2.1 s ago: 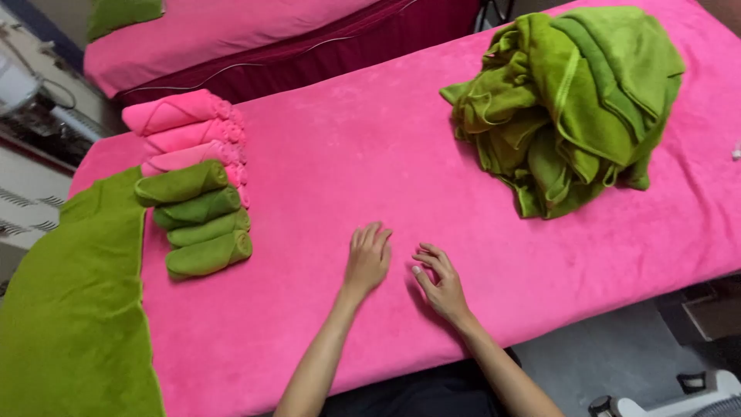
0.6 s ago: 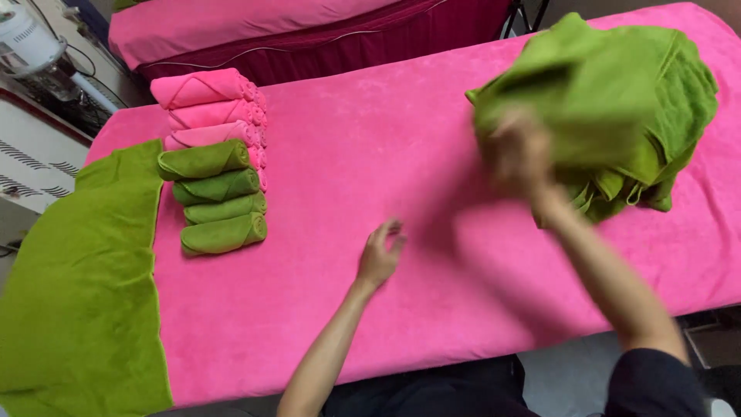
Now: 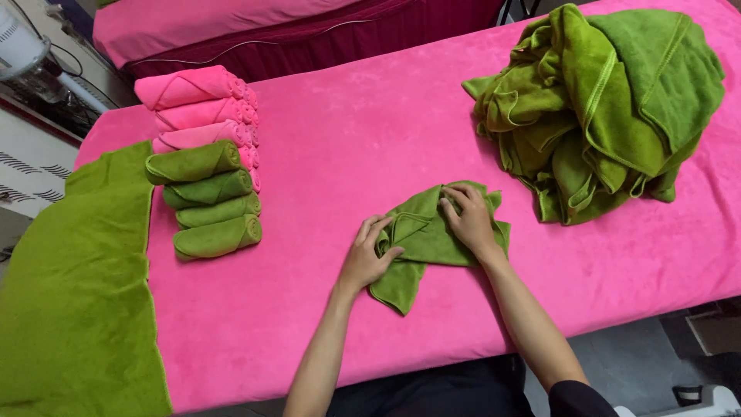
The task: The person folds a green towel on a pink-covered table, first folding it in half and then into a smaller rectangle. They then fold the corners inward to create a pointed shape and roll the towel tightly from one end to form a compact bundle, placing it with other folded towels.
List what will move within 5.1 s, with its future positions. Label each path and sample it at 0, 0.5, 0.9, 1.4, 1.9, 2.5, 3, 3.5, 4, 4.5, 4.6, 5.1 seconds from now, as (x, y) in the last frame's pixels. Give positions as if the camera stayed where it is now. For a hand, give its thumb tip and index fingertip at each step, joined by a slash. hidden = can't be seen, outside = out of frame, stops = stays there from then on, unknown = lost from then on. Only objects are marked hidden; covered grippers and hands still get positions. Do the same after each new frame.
green towel: (426, 235) (424, 235) (427, 234) (409, 229) (419, 236) (421, 240) (423, 243) (421, 243) (395, 211) (337, 138) (367, 220) (348, 86)
left hand: (404, 249)/(392, 220) (393, 237)/(383, 223) (396, 239)/(383, 230) (319, 226)/(321, 223) (355, 271)/(350, 260) (341, 288)/(345, 277) (330, 278)/(326, 268) (332, 290)/(336, 277) unknown
right hand: (441, 200)/(442, 188) (454, 201)/(454, 193) (452, 204)/(457, 198) (474, 208)/(476, 206) (469, 255)/(487, 233) (488, 270)/(481, 258) (501, 252)/(512, 233) (497, 270)/(490, 250) unknown

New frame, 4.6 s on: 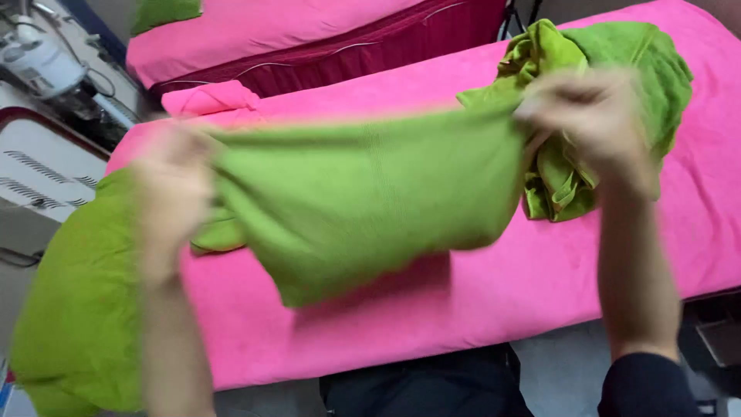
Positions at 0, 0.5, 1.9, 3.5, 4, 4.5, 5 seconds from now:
green towel: (370, 197) (355, 84) (391, 174) (419, 263) (421, 265) (413, 240) (408, 235)
left hand: (204, 153)/(216, 140) (189, 15)/(186, 11) (339, 272)/(347, 251) unknown
right hand: (519, 111)/(521, 108) (464, 17)/(472, 7) (461, 247)/(460, 210) (593, 360)/(597, 345) (626, 385)/(625, 379) (568, 308)/(577, 289) (480, 205)/(477, 196)

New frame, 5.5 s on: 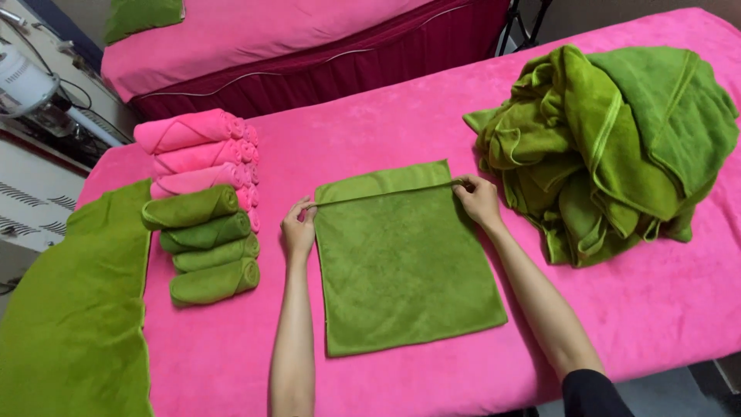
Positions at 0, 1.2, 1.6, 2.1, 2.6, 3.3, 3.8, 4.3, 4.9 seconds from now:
green towel: (403, 261) (404, 248) (400, 250) (446, 411) outside outside (403, 372) (438, 408) (411, 334)
left hand: (314, 210)/(316, 206) (313, 185)/(316, 181) (259, 242)/(258, 234) outside outside outside (230, 384)/(221, 377) outside (285, 263)/(284, 257)
right hand: (455, 187)/(453, 179) (452, 156)/(454, 149) (529, 171)/(537, 161) (693, 334)/(696, 316) (693, 378)/(697, 357) (705, 406)/(696, 381) (605, 294)/(612, 280) (660, 336)/(676, 331) (491, 215)/(498, 206)

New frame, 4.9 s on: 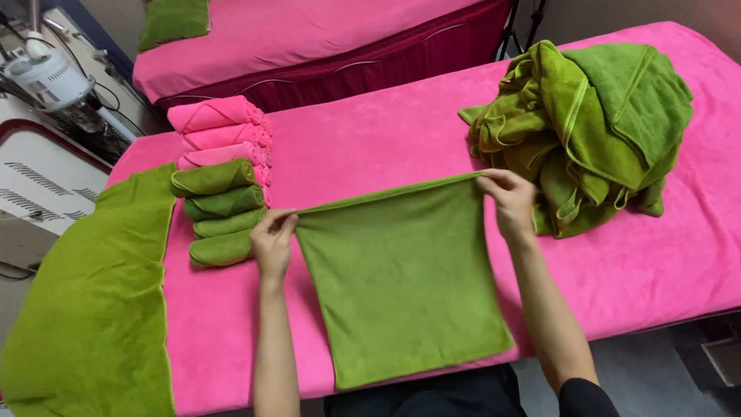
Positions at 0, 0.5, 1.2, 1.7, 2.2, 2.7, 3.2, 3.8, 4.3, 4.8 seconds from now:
green towel: (405, 281) (407, 272) (403, 269) (402, 270) (400, 273) (394, 276) stops
left hand: (296, 216)/(295, 210) (316, 208)/(319, 205) (371, 195)/(368, 195) (369, 193)/(363, 196) (369, 192)/(364, 194) (358, 197)/(356, 198) (358, 196)/(353, 197) stops
right hand: (478, 178)/(484, 170) (446, 180)/(448, 163) (396, 187)/(395, 184) (394, 186)/(399, 186) (384, 188)/(387, 186) (372, 193)/(377, 193) (367, 188)/(373, 189) stops

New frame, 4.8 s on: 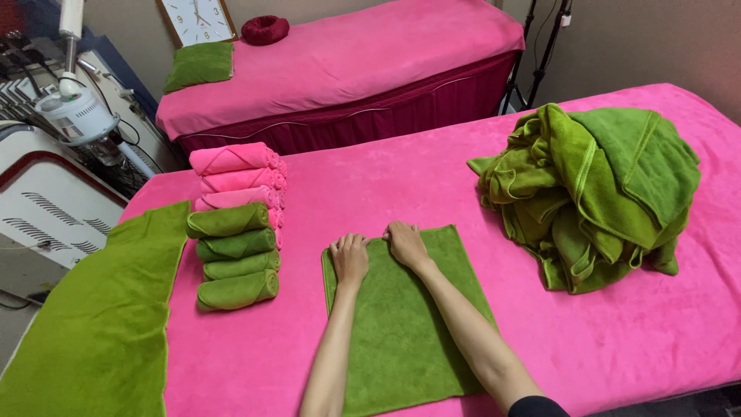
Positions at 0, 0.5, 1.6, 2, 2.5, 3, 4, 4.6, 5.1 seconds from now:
left hand: (369, 238)/(364, 239) (371, 253)/(368, 251) (390, 273)/(379, 256) (399, 271)/(391, 253) (385, 273)/(373, 258) (398, 325)/(384, 302) (401, 279)/(392, 262) (394, 260)/(387, 243) (387, 261)/(381, 242)
right hand: (381, 235)/(388, 236) (382, 239)/(388, 238) (420, 264)/(416, 250) (406, 261)/(406, 246) (404, 263)/(411, 247) (427, 312)/(437, 285) (408, 276)/(420, 255) (396, 252)/(405, 236) (389, 254)/(387, 242)

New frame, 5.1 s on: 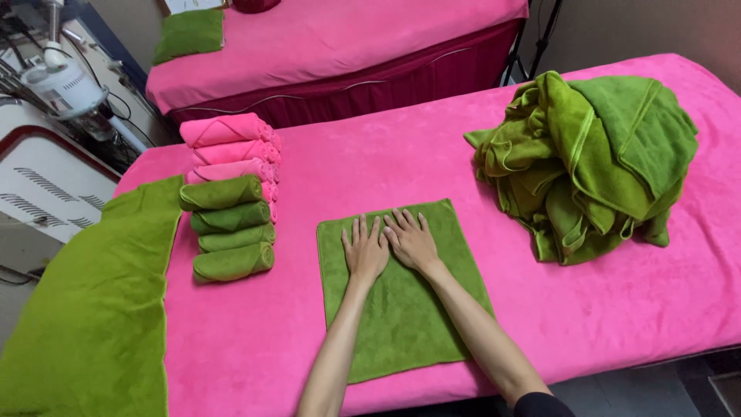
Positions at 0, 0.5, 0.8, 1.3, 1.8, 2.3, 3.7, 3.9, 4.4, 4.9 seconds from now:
left hand: (383, 236)/(378, 218) (374, 243)/(360, 217) (361, 236)/(343, 214) (373, 230)/(361, 210) (374, 229)/(359, 217) (372, 256)/(356, 242) (494, 348)/(481, 309) (489, 356)/(487, 329) (503, 355)/(511, 329) (516, 382)/(515, 360)
right hand: (385, 230)/(384, 218) (373, 229)/(368, 222) (363, 225)/(368, 210) (372, 204)/(374, 192) (421, 212)/(429, 203) (430, 226)/(434, 216) (501, 328)/(496, 311) (464, 328)/(455, 309) (410, 382)/(376, 335) (361, 406)/(329, 364)

